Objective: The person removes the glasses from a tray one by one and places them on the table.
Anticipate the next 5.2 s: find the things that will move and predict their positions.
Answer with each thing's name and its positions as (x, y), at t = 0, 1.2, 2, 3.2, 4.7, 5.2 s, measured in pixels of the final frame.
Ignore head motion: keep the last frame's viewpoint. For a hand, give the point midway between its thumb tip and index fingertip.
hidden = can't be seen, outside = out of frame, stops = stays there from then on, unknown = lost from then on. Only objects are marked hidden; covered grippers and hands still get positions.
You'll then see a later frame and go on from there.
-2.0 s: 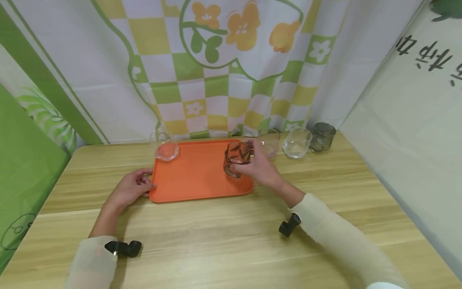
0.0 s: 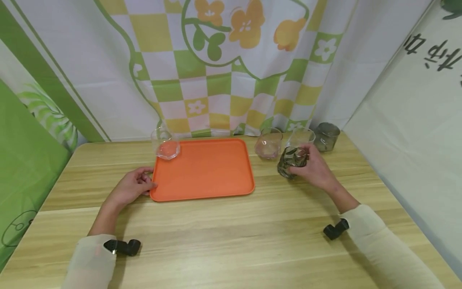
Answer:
right hand: (297, 158) (301, 150) (254, 150) (190, 149) (169, 139) (168, 140)

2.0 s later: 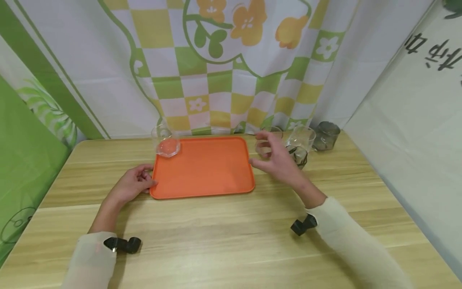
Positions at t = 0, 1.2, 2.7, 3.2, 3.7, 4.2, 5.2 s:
clear faceted glass with gold rim: (167, 141) (167, 141) (167, 141) (165, 143) (174, 145) (205, 143) (297, 150)
right hand: (255, 148) (190, 146) (169, 136) (168, 138) (178, 140) (207, 140) (299, 146)

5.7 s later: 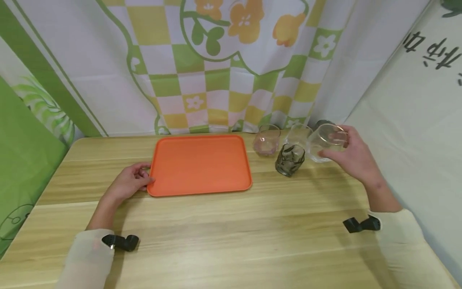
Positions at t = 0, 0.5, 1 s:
clear faceted glass with gold rim: (326, 144) (330, 151) (326, 155)
right hand: (327, 139) (333, 144) (330, 151)

